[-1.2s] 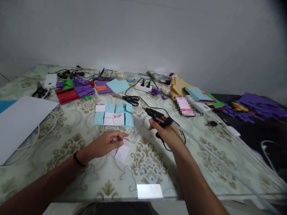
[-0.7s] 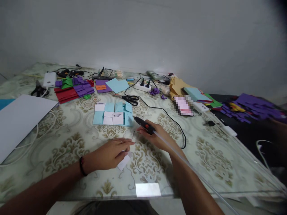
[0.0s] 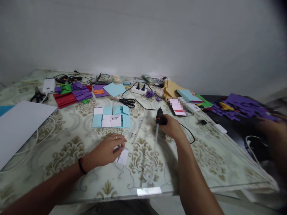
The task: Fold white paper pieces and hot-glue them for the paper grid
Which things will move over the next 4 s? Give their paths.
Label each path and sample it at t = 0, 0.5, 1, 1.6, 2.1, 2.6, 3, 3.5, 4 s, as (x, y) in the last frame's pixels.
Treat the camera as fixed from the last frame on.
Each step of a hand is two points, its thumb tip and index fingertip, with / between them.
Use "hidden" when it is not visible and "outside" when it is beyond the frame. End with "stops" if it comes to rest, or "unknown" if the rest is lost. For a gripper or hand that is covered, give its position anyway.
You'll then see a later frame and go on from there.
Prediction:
clear plastic strip: (135, 131) (135, 131) (129, 120) (141, 102) (138, 108) (139, 105) (141, 107) (140, 108) (142, 106)
folded white paper piece: (121, 156) (118, 147) stops
left hand: (121, 148)/(123, 151) (116, 140)/(122, 136) (120, 124)/(119, 115) (133, 97)/(132, 104) (133, 100)/(132, 107) (134, 100)/(132, 107) (132, 99)/(131, 106) (132, 99)/(131, 105) (135, 100)/(132, 107)
right hand: (156, 124)/(159, 121) (143, 132)/(133, 128) (135, 120)/(138, 120) (138, 97)/(138, 87) (137, 101)/(133, 78) (137, 99)/(132, 77) (142, 97)/(135, 78) (142, 97)/(131, 82) (141, 97)/(133, 87)

